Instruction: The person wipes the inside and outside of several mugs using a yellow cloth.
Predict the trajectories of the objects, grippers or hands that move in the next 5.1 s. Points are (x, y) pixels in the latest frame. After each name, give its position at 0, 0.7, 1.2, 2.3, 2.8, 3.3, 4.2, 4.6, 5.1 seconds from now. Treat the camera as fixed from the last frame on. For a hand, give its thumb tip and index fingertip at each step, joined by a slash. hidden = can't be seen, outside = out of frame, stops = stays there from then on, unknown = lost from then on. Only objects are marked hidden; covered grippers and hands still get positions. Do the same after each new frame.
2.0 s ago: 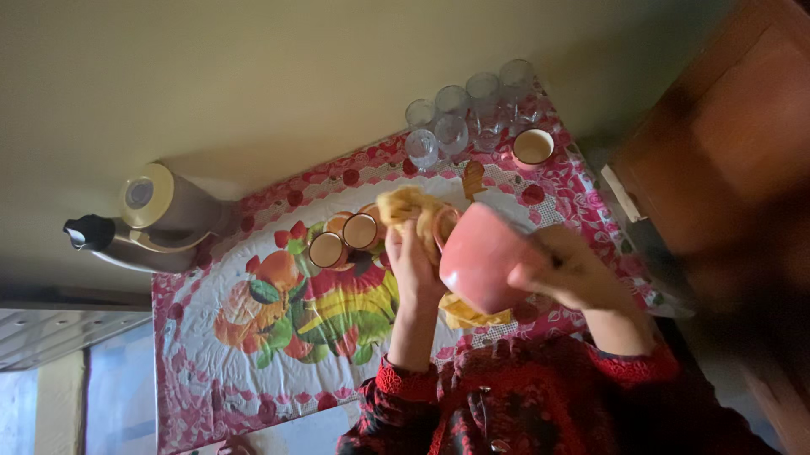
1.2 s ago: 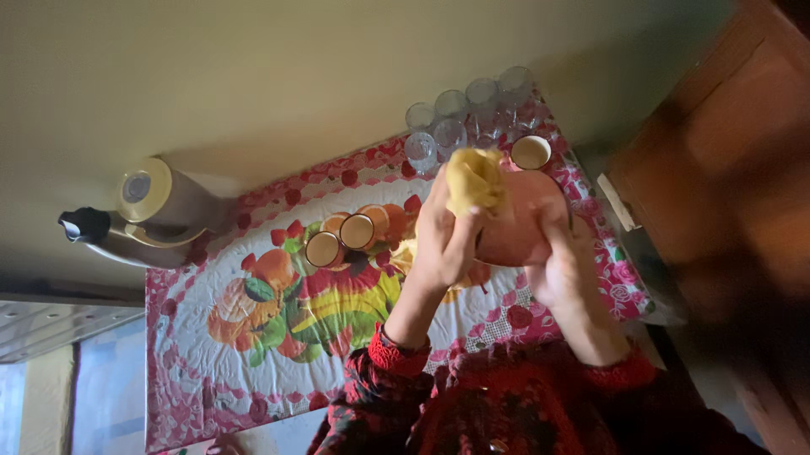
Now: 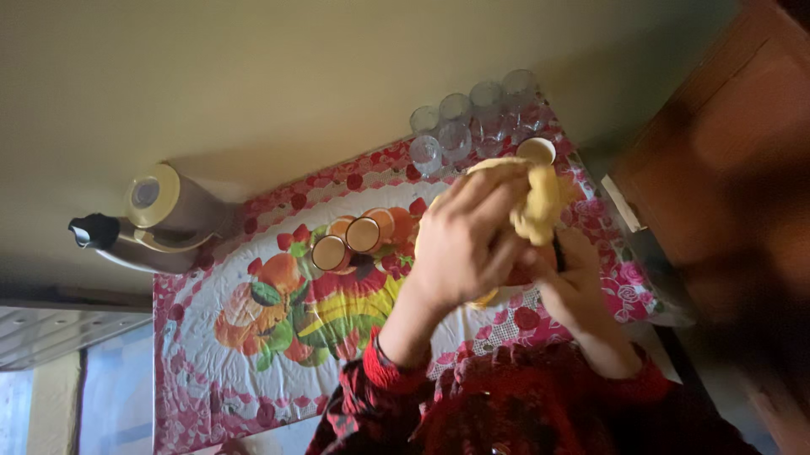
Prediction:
yellow cloth: (529, 200) (466, 248) (447, 182) (469, 204) (437, 203) (460, 207) (483, 234) (473, 275) (459, 257)
pink mug with dark rim: (529, 257) (529, 200) (519, 213) (508, 277) (523, 228) (526, 240) (509, 242) (508, 254) (505, 281)
left hand: (517, 228)/(525, 185) (499, 260)/(470, 227) (436, 197)/(458, 178) (464, 202)/(472, 194) (436, 205)/(417, 177) (503, 229)/(507, 196) (501, 230)/(499, 212) (460, 292)/(479, 277) (485, 306)/(498, 299)
right hand: (527, 252)/(520, 247) (597, 184)/(523, 159) (588, 186)/(545, 168) (513, 332)/(530, 308) (504, 293)/(547, 180) (494, 290)/(546, 196) (487, 294)/(513, 195) (502, 314)/(509, 208) (505, 336)/(495, 233)

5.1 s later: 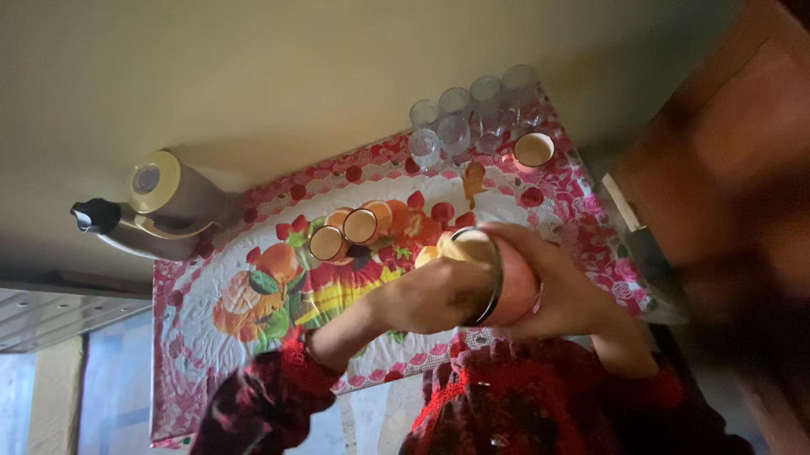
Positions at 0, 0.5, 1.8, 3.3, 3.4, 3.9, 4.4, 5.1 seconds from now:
yellow cloth: (453, 254) (442, 257) (439, 334) (440, 284) (443, 281) (445, 262) stops
pink mug with dark rim: (499, 278) (490, 292) (435, 281) (484, 232) (486, 226) (489, 201) stops
left hand: (479, 303)/(492, 296) (460, 312)/(465, 299) (449, 310)/(455, 290) (452, 241)/(443, 236) (452, 241)/(444, 235) (449, 228)/(441, 225) stops
right hand: (499, 333)/(490, 230) (496, 345)/(469, 249) (448, 324)/(440, 244) (496, 248)/(498, 236) (499, 242)/(502, 229) (499, 214)/(496, 214) (502, 211)/(505, 208) (506, 203)/(512, 206)

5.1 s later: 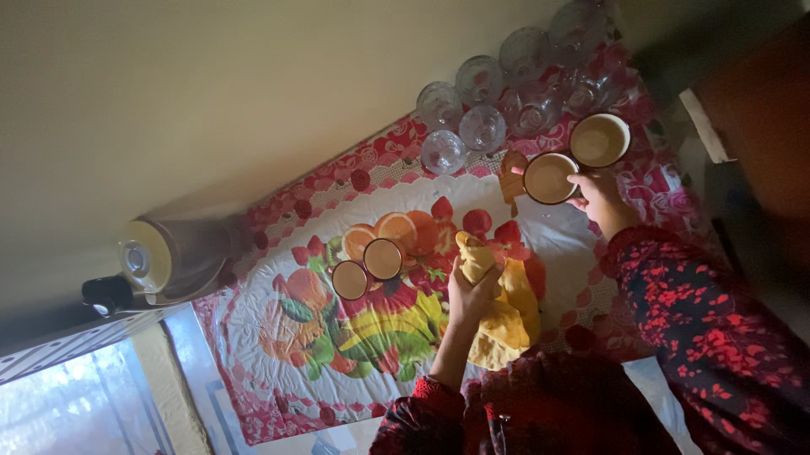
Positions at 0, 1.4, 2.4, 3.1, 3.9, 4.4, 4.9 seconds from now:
yellow cloth: (504, 306) (504, 305) (493, 328) (438, 346) (445, 323) (446, 328) (440, 346)
pink mug with dark rim: (383, 259) (383, 259) (383, 259) (383, 259) (417, 248) (420, 260) (417, 287)
left hand: (497, 264)/(487, 256) (498, 260)/(490, 250) (468, 285)/(455, 271) (389, 323)/(371, 306) (415, 269)/(397, 256) (437, 285)/(415, 258) (426, 326)/(417, 314)
right hand: (567, 173)/(574, 173) (567, 166)/(576, 163) (492, 242)/(481, 240) (412, 298)/(410, 293) (431, 253)/(441, 250) (436, 262)/(443, 269) (455, 289)/(464, 294)

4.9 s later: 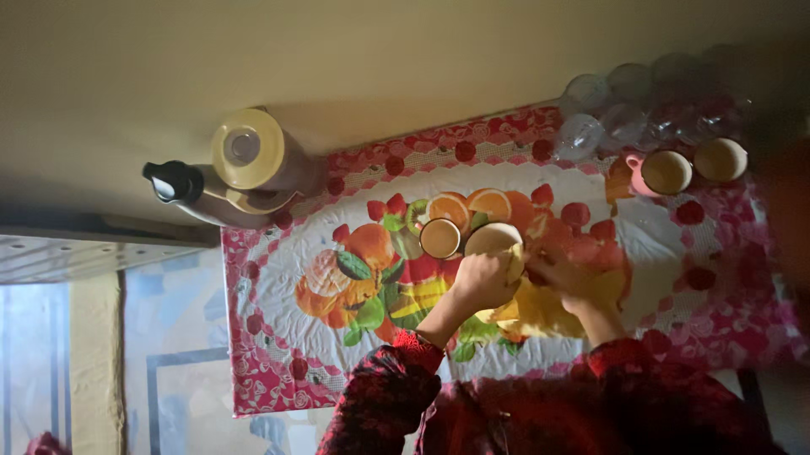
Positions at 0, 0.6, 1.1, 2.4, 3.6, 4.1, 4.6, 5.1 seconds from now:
yellow cloth: (525, 303) (550, 324) (530, 323) (612, 328) (575, 376) (587, 393) (541, 359) (578, 392)
pink mug with dark rim: (495, 249) (548, 279) (553, 301) (678, 236) (635, 310) (643, 299) (666, 348) (674, 338)
left hand: (515, 280)/(504, 269) (553, 339)/(573, 316) (559, 353)/(569, 339) (705, 304)/(700, 287) (643, 367)/(660, 340) (676, 405)/(644, 353) (598, 354)/(614, 342) (669, 411)/(679, 387)
right hand: (537, 257)/(536, 268) (583, 265)/(552, 252) (595, 264)/(558, 246) (732, 208)/(702, 178) (717, 292)/(673, 247) (717, 293)/(676, 252) (762, 324)/(683, 282) (766, 315)/(697, 303)

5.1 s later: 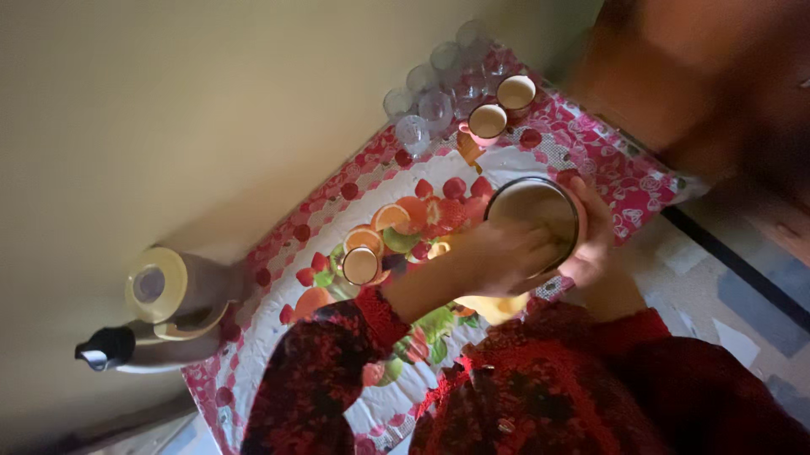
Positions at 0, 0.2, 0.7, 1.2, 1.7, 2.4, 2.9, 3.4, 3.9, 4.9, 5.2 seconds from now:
yellow cloth: (494, 301) (470, 290) (527, 301) (497, 292) (508, 299) (514, 285) (477, 300) (476, 281) (492, 285) (515, 258) (521, 297)
pink mug with dark rim: (534, 225) (537, 225) (561, 214) (556, 221) (552, 222) (534, 223) (512, 202) (510, 223) (502, 226) stops
left hand: (555, 274)/(549, 252) (516, 277)/(538, 258) (581, 254)/(577, 227) (536, 258)/(545, 231) (542, 271)/(567, 254) (539, 272)/(558, 240) (540, 266)/(535, 234) (481, 252)/(500, 220) (497, 272)/(519, 246) (520, 266)/(524, 251) (525, 280)/(521, 262)
right hand: (579, 176)/(536, 195) (580, 177)/(533, 193) (610, 167)/(557, 180) (602, 175)/(556, 184) (602, 175)/(551, 184) (576, 155)/(515, 173) (555, 166)/(522, 168) (535, 172)/(492, 187) (528, 174)/(491, 188) (553, 193)/(505, 210) (554, 190)/(506, 207)

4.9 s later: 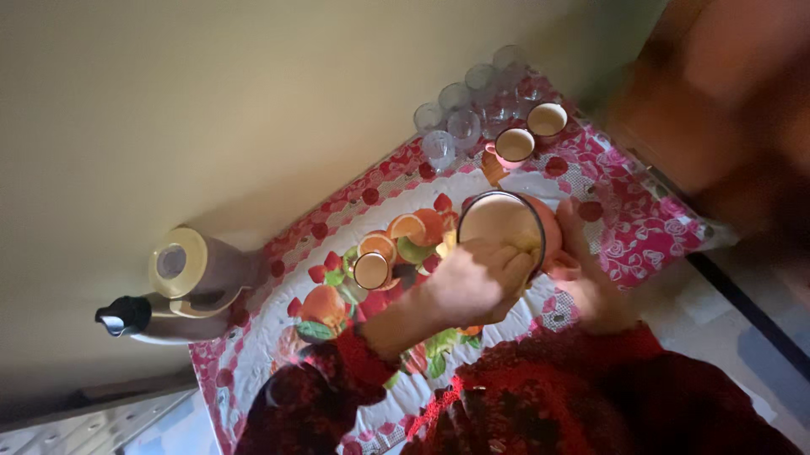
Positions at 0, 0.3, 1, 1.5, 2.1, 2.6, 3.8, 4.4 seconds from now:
yellow cloth: (516, 272) (518, 311) (466, 299) (479, 244) (501, 287) (509, 309) (474, 283) (484, 233)
pink mug with dark rim: (509, 235) (506, 239) (484, 245) (517, 219) (517, 226) (516, 236) (479, 231) (518, 180)
left hand: (521, 280)/(526, 266) (524, 295)/(521, 276) (460, 262)/(485, 235) (473, 229)/(456, 182) (502, 237)/(511, 199) (511, 267)/(509, 250) (447, 230)/(442, 204) (474, 243)/(455, 191)
right hand: (562, 211)/(512, 223) (563, 207)/(513, 220) (510, 198)/(477, 206) (546, 190)/(500, 190) (558, 188)/(513, 192) (545, 193)/(509, 198) (552, 205)/(507, 193) (541, 198)/(504, 179)

